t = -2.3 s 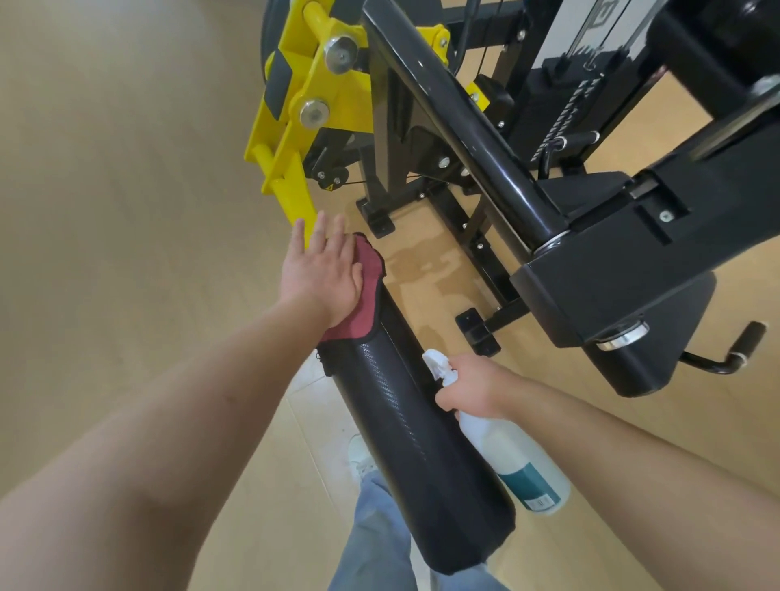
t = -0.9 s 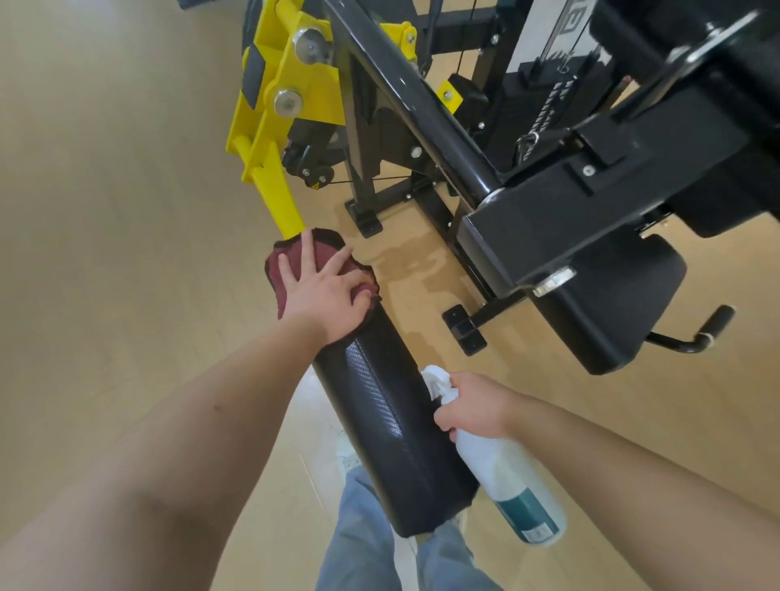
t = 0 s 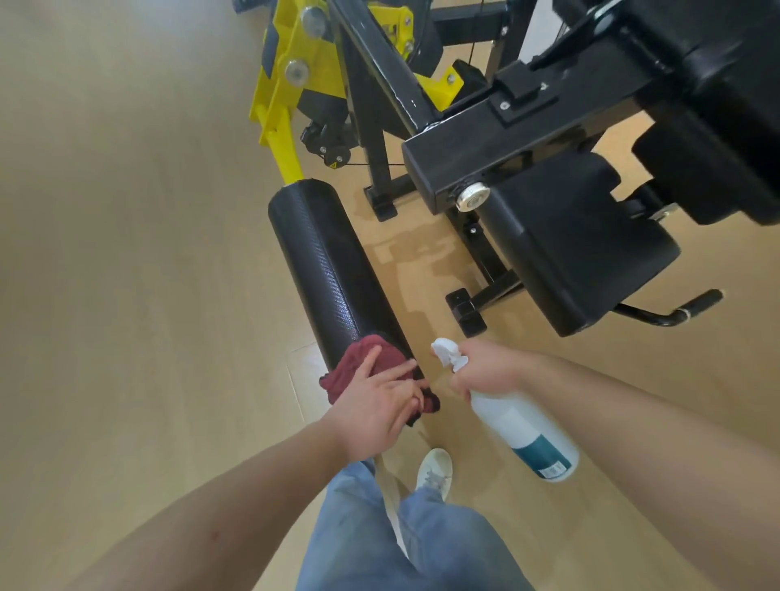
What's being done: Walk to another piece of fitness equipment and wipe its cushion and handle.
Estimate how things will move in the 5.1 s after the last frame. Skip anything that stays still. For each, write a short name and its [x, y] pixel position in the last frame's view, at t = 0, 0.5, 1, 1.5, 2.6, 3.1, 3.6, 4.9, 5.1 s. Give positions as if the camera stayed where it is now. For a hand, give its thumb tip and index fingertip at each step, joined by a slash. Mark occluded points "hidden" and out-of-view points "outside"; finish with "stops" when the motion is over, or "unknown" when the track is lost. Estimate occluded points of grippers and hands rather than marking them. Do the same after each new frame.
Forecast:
red and dark gray cleaning cloth: [363, 363] [354, 355] [328, 365] [294, 327] [254, 274] [273, 320] [318, 356] [353, 391] [363, 384]
white spray bottle with teal label: [514, 420] [487, 423] [469, 429] [429, 388] [337, 282] [396, 358] [467, 437] [471, 430] [468, 427]
left hand: [411, 395]/[411, 410] [341, 303]/[355, 310] [301, 315]/[318, 308] [267, 280]/[285, 276] [232, 228]/[252, 223] [258, 264]/[271, 256] [307, 320]/[311, 296] [320, 354]/[303, 325] [324, 365]/[333, 346]
right hand: [453, 387]/[450, 370] [428, 392]/[409, 359] [408, 404]/[372, 360] [360, 367]/[358, 348] [300, 231]/[306, 230] [340, 299]/[348, 295] [393, 382]/[396, 374] [416, 386]/[396, 383] [417, 382]/[398, 383]

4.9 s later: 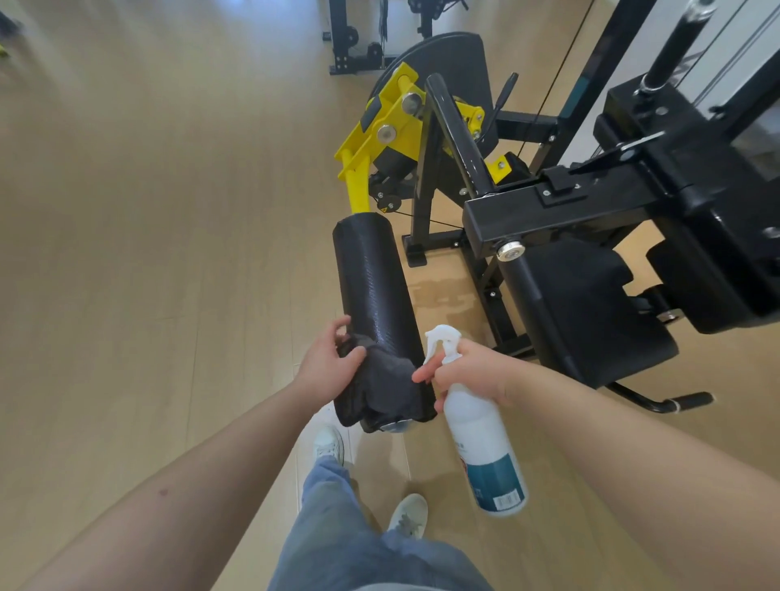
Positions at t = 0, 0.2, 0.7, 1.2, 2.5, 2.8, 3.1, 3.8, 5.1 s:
red and dark gray cleaning cloth: [380, 384] [389, 381] [395, 371] [390, 364] [397, 352] [406, 360] [404, 343] [386, 272] [379, 247]
white spray bottle with teal label: [477, 430] [473, 430] [465, 439] [456, 420] [447, 378] [449, 384] [447, 377] [426, 331] [427, 323]
left hand: [363, 345]/[352, 320] [362, 357]/[371, 344] [392, 389]/[398, 373] [421, 396]/[414, 359] [413, 380]/[396, 346] [409, 369]/[409, 358] [404, 353]/[406, 342] [388, 274]/[385, 279] [374, 245]/[376, 258]
right hand: [438, 385]/[422, 379] [438, 384]/[422, 383] [432, 395]/[419, 391] [428, 380]/[427, 376] [421, 341]/[409, 321] [422, 348]/[412, 328] [424, 344]/[411, 324] [411, 307]/[398, 287] [420, 295]/[410, 276]

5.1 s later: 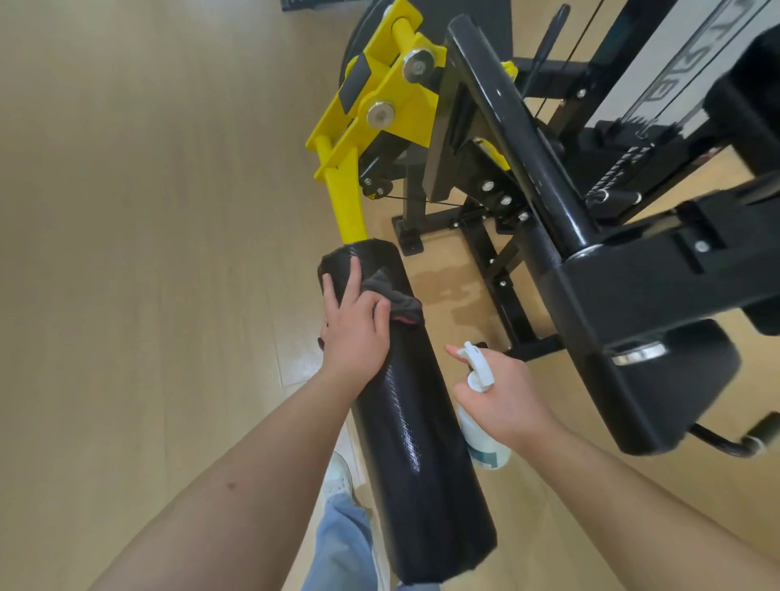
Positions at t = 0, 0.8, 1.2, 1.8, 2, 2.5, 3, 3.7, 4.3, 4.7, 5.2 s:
red and dark gray cleaning cloth: [390, 300] [455, 500] [460, 542] [387, 513] [376, 500] [342, 381] [314, 323] [342, 378] [369, 452] [429, 524] [441, 546]
white spray bottle with teal label: [480, 429] outside outside outside outside [471, 461] [416, 375] [475, 467] outside outside outside
left hand: [384, 299]/[388, 316] [445, 498]/[447, 528] [444, 546]/[450, 577] [361, 512]/[392, 531] [350, 497]/[390, 521] [336, 377]/[334, 379] [318, 342]/[317, 304] [354, 350]/[342, 365] [361, 468]/[376, 437] [418, 551]/[429, 491] [440, 551]/[443, 542]
right hand: [463, 382]/[444, 348] [500, 517]/[490, 488] [502, 566]/[490, 533] outside/[459, 555] [457, 574]/[450, 543] [416, 386]/[413, 377] [373, 308]/[374, 306] [417, 385]/[425, 386] [488, 547]/[497, 545] outside/[529, 577] outside/[539, 582]

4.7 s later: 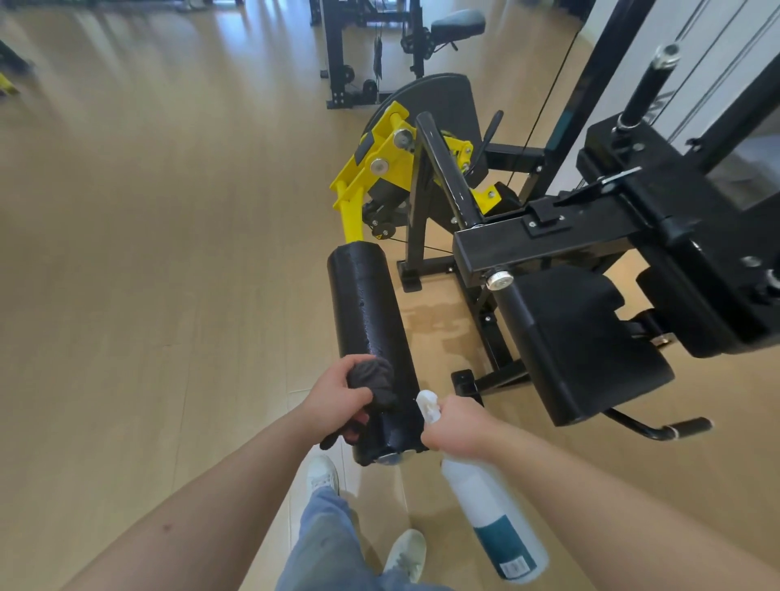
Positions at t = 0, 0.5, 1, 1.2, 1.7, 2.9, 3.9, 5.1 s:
red and dark gray cleaning cloth: [373, 380] [380, 396] [404, 411] [414, 430] [393, 373] [369, 236] [390, 366] [354, 352]
white spray bottle with teal label: [483, 496] [492, 498] [491, 492] [484, 485] [451, 430] [435, 362] [462, 464] [437, 442]
left hand: [364, 393]/[375, 362] [378, 398]/[381, 396] [405, 425]/[415, 408] [412, 452]/[422, 427] [405, 379]/[403, 370] [374, 238]/[372, 239] [400, 375]/[398, 369] [353, 340]/[351, 334]
right hand: [430, 436]/[436, 426] [438, 441]/[443, 432] [436, 434]/[439, 419] [435, 428]/[439, 422] [416, 385]/[416, 377] [402, 330]/[402, 314] [425, 423]/[419, 406] [394, 392]/[390, 384]

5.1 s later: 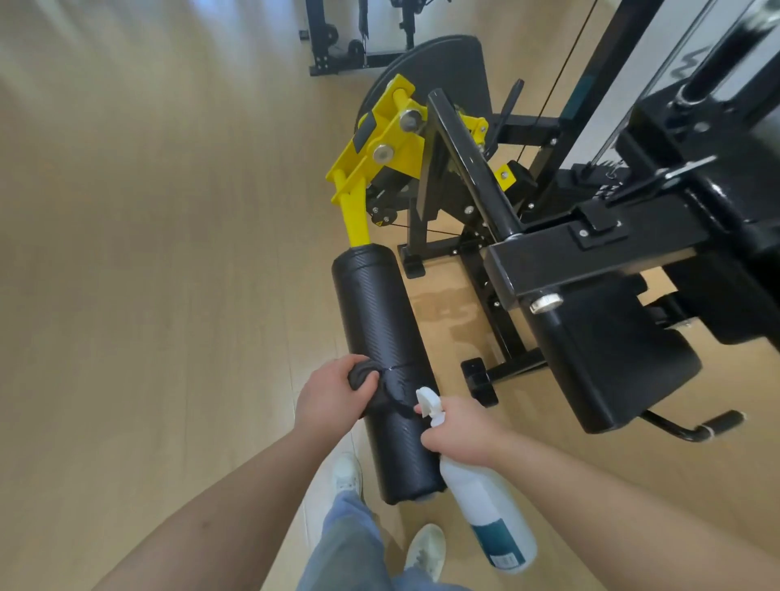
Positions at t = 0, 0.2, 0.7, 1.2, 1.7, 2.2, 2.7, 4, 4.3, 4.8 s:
red and dark gray cleaning cloth: [374, 384] [358, 357] [328, 312] [344, 325] [367, 386] [439, 470] [430, 441] [369, 239] [373, 243] [391, 316]
white spray bottle with teal label: [479, 492] [449, 426] [391, 330] [437, 401] [502, 520] [547, 569] [531, 543] [450, 390] [452, 397] [484, 470]
left hand: [372, 371]/[369, 361] [355, 343]/[355, 337] [329, 300]/[332, 297] [341, 310]/[344, 307] [366, 372]/[366, 366] [438, 475]/[442, 452] [436, 453]/[435, 446] [361, 228]/[357, 233] [361, 236]/[357, 242] [391, 323]/[389, 324]
right hand: [426, 435]/[419, 420] [404, 369]/[400, 356] [361, 275]/[364, 274] [391, 345]/[395, 340] [439, 450]/[445, 452] [475, 495]/[479, 488] [469, 474]/[475, 469] [419, 345]/[422, 345] [421, 349]/[418, 339] [441, 415]/[439, 402]

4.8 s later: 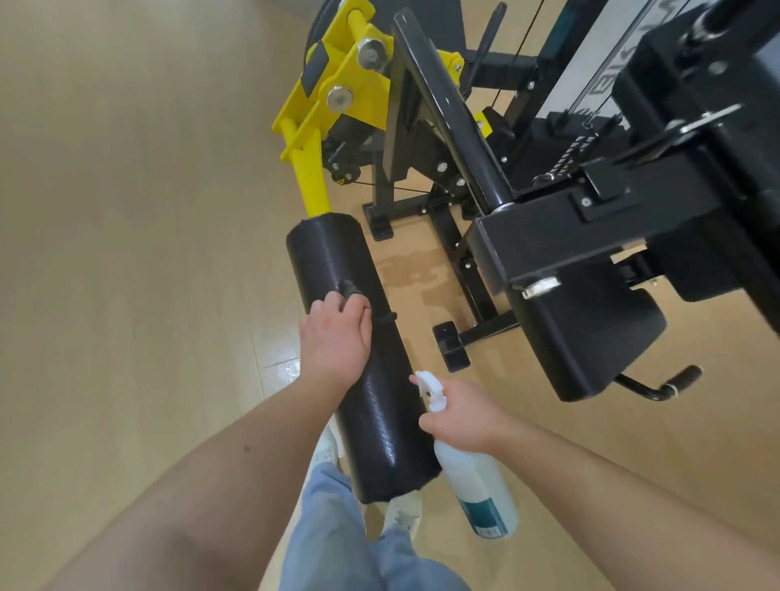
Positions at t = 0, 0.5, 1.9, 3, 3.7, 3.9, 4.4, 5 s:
red and dark gray cleaning cloth: [360, 301] [395, 419] [350, 431] [303, 288] [345, 360] [357, 383] [396, 419] [435, 439]
white spray bottle with teal label: [470, 473] [504, 516] [507, 559] [377, 324] [467, 458] [493, 501] [545, 574] [529, 550]
left hand: [360, 310]/[358, 311] [404, 431]/[401, 430] [336, 416]/[348, 438] [285, 262]/[291, 280] [320, 324]/[333, 345] [332, 354]/[344, 373] [393, 415]/[396, 435] [447, 472]/[433, 459]
right hand: [422, 416]/[418, 398] [450, 458]/[447, 449] [419, 514]/[410, 482] [343, 264]/[348, 266] [411, 388]/[418, 388] [433, 428]/[440, 423] [472, 496]/[478, 482] [473, 471]/[479, 478]

